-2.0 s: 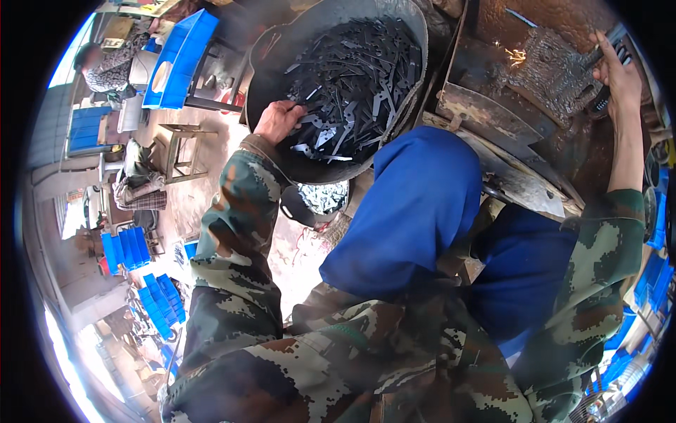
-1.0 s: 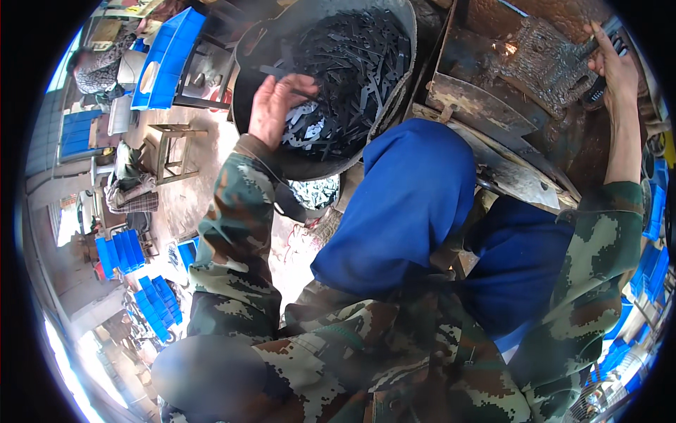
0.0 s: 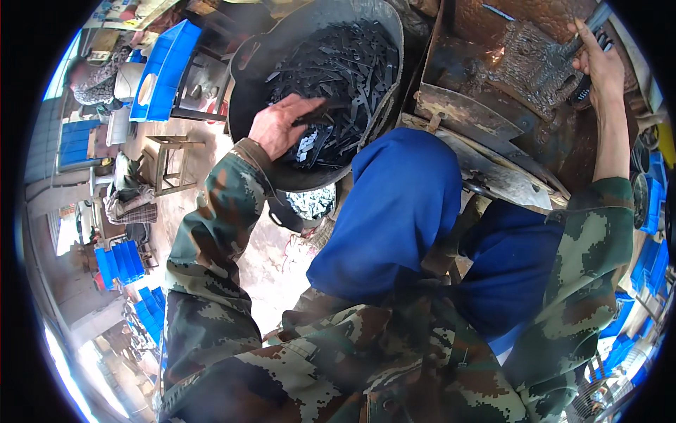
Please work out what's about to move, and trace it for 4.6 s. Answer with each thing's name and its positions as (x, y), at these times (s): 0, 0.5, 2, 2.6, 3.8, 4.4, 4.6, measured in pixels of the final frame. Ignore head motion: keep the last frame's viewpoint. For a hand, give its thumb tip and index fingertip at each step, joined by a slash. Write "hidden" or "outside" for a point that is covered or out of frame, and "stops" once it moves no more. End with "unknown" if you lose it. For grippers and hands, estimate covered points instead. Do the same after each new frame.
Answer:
rusty grinding jig with lever handle: (541, 67) (539, 63) (544, 64) (540, 65) (582, 41) (542, 68) (545, 69)
small bunch of dark blade blanks: (322, 108) (296, 100) (344, 51) outside (569, 29) outside outside
left hand: (301, 127)/(318, 102) (304, 116)/(296, 114) (349, 66)/(353, 74) (480, 10)/(487, 34) (572, 42)/(572, 55) (540, 7)/(533, 8) (542, 4)/(540, 13)
right hand: (577, 21)/(570, 25) (576, 18)/(568, 23) (572, 21)/(567, 29) (567, 19)/(567, 29) (587, 37)/(584, 44) (570, 21)/(569, 28) (572, 25)/(572, 33)

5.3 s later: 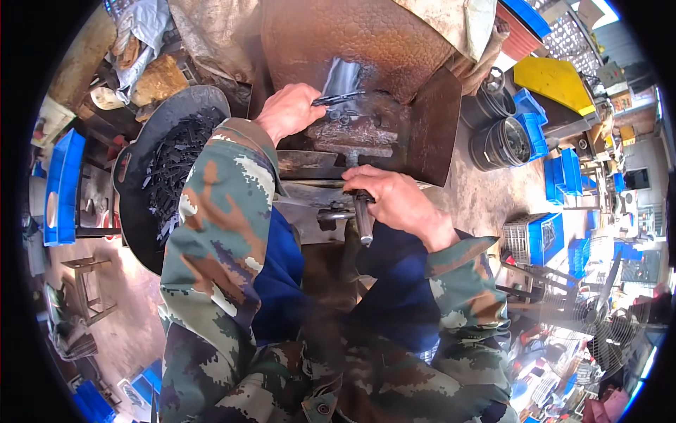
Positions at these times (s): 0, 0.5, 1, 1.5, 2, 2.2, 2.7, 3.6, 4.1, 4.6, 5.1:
rusty grinding jig with lever handle: (354, 148) (346, 149) (346, 149) (346, 149) (346, 149) (346, 149) (353, 132) (368, 82) (364, 92) (353, 89) (351, 92)
thick stack of metal blades: (362, 197) (401, 123) (402, 124) (412, 139) (425, 135) (392, 159) (381, 177) (395, 64) (390, 64) (384, 63) (377, 62)
small bunch of dark blade blanks: (334, 99) (329, 69) (317, 65) (329, 101) (333, 100) (319, 85) (313, 46) (341, 49) (341, 57) (343, 54) (337, 61)
single metal blade blank: (301, 60) (301, 60) (367, 104) (402, 114) hidden hidden hidden hidden hidden hidden hidden
single metal blade blank: hidden hidden hidden (337, 111) (301, 60) stops
left hand: (321, 108)/(316, 105) (338, 89)/(334, 98) (319, 84)/(330, 89) (316, 114)/(320, 112) (318, 109)/(322, 104) (308, 96)/(304, 94) (308, 66)/(301, 67) (340, 66)/(330, 78) (330, 75)/(322, 87) (332, 65)/(337, 77) (333, 68)/(331, 86)
right hand: (372, 202)/(352, 185) (394, 95)/(389, 94) (393, 89)/(387, 93) (425, 99)/(411, 102) (410, 109)/(407, 118) (376, 163)/(369, 152) (360, 186)/(355, 163) (372, 34)/(369, 41) (360, 35)/(364, 47) (361, 31)/(366, 39) (360, 40)/(363, 47)

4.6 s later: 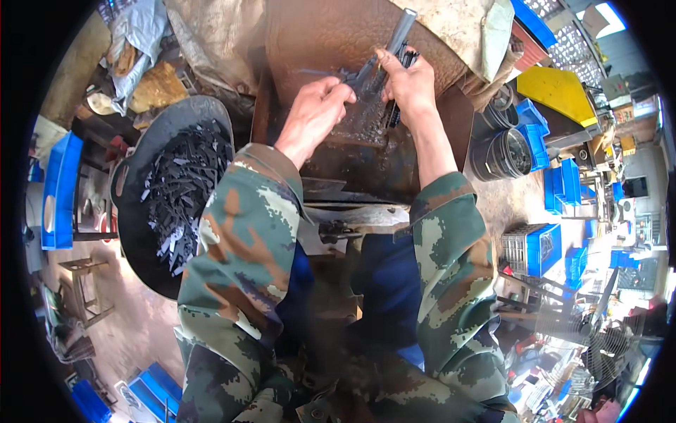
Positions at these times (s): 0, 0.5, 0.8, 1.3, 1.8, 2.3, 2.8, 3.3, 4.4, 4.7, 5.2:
rusty grinding jig with lever handle: (368, 111) (365, 113) (367, 114) (365, 115) (361, 124) (349, 118) (349, 114) (377, 120) (372, 120) (380, 116) (352, 123)
thick stack of metal blades: (401, 87) (394, 84) (398, 84) (396, 89) (399, 68) (379, 60) (376, 54) (372, 49) (365, 42) (373, 43) (380, 58)
small bunch of dark blade blanks: (360, 76) (353, 82) (351, 81) (345, 78) (337, 69) (311, 63) (305, 55) (296, 54) (287, 46) (304, 49) (320, 60)
left hand: (348, 88)/(353, 100) (348, 90)/(346, 109) (344, 93)/(345, 104) (340, 92)/(337, 95) (332, 90)/(334, 92) (315, 80)/(320, 89) (309, 70)/(314, 77) (302, 68)/(308, 75) (292, 63)/(295, 70) (306, 64)/(309, 70) (321, 78)/(328, 71)
right hand: (379, 51)/(384, 60) (377, 60)/(380, 67) (377, 60)/(380, 66) (377, 59)/(381, 64) (369, 57)/(376, 60) (366, 55)/(374, 61) (364, 55)/(374, 56) (362, 55)/(373, 56) (354, 51)/(364, 53) (360, 50)/(369, 53) (365, 58)/(377, 58)

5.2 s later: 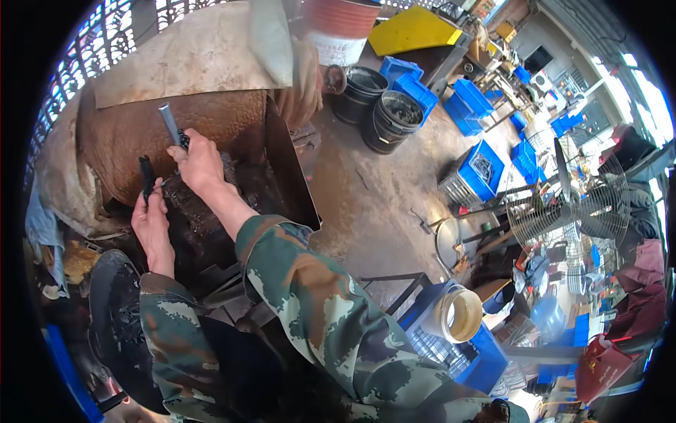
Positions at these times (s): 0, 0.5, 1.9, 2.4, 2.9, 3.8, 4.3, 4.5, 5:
rusty grinding jig with lever handle: (199, 206) (195, 198) (226, 250) (226, 250) (226, 250) (227, 238) (228, 240) (223, 233) (202, 208)
thick stack of metal blades: (184, 141) (188, 139) (236, 177) (241, 195) (268, 209) (254, 291) (257, 295) (255, 275) (199, 157)
small bunch of dark blade blanks: (147, 178) (143, 175) (179, 191) (180, 217) (195, 214) (194, 217) (191, 207) (176, 194) (142, 180)
single metal blade blank: hidden hidden hidden (208, 209) (257, 186) hidden hidden hidden hidden
single metal blade blank: hidden hidden hidden hidden hidden (208, 218) (155, 190) stops
left hand: (155, 191)/(158, 180) (151, 188)/(159, 181) (180, 204)/(182, 207) (195, 206)/(196, 204) (184, 229)/(189, 228) (188, 230)/(195, 227) (183, 221)/(185, 221) (171, 208)/(173, 210) (146, 191)/(157, 184)
right hand: (173, 151)/(184, 141) (173, 149)/(184, 146) (211, 173)/(212, 181) (231, 170)/(225, 180) (241, 192)/(245, 198) (268, 297)/(245, 287) (270, 302)/(246, 290) (251, 287)/(234, 268) (181, 175)/(190, 162)

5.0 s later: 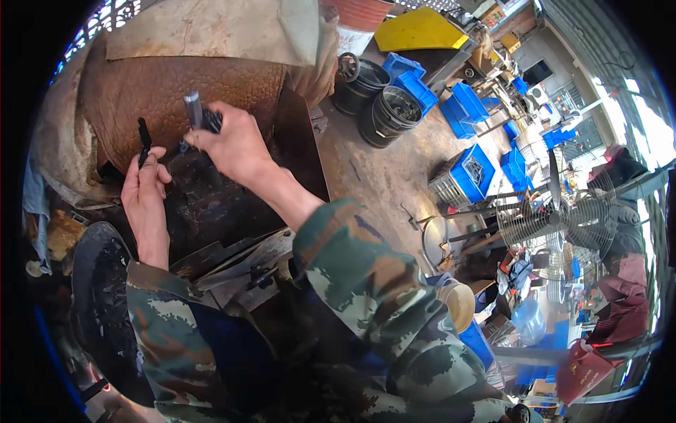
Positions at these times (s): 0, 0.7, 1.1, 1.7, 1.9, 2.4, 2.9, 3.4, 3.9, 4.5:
rusty grinding jig with lever handle: (206, 180) (202, 163) (200, 158) stops
thick stack of metal blades: (212, 122) (204, 98) (227, 134) (260, 164) (268, 173) (393, 241) (447, 280) (456, 291) (450, 303) (498, 329)
small bunch of dark blade blanks: (144, 142) (149, 141) (163, 141) (224, 176) (219, 177) (289, 220) (452, 282) (462, 254) (448, 269) (396, 254)
left hand: (147, 154)/(159, 148) (158, 154)/(171, 147) (172, 150)/(184, 147) (212, 152)/(228, 153) (214, 156)/(232, 156) (328, 237)/(338, 217) (458, 295)/(468, 276) (475, 269)/(469, 264) (458, 282)/(454, 276) (391, 253)/(385, 247)
right hand: (190, 138)/(201, 126) (183, 107)/(194, 102) (212, 100)/(218, 102) (269, 119)/(267, 126) (265, 135)/(276, 130) (361, 259)/(372, 217) (428, 308)/(442, 250) (453, 309)/(445, 301) (450, 317)/(444, 317) (497, 344)/(496, 345)

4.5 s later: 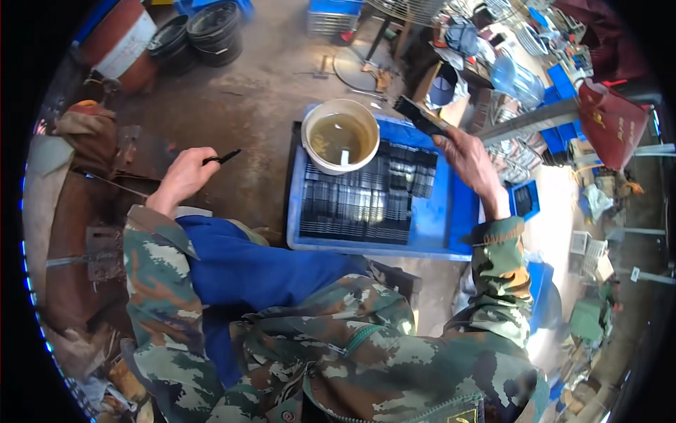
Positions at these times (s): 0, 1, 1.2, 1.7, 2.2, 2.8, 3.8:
thick stack of metal blades: (423, 119) (343, 148) (342, 146) (330, 138) (333, 146) (437, 167) (437, 184)
small bunch of dark blade blanks: (223, 158) (225, 166) (233, 167) (221, 170) (212, 169) (184, 190) (188, 196)
left hand: (213, 165)/(210, 164) (216, 176)/(216, 171) (221, 177)/(223, 173) (212, 177)/(211, 174) (207, 176)/(207, 175) (180, 200)/(181, 205) (185, 204)/(184, 210)
right hand: (435, 141)/(441, 141) (346, 143)/(348, 142) (345, 146)/(349, 144) (338, 141)/(344, 145) (352, 150)/(356, 151) (437, 174)/(430, 180) (438, 174)/(434, 177)

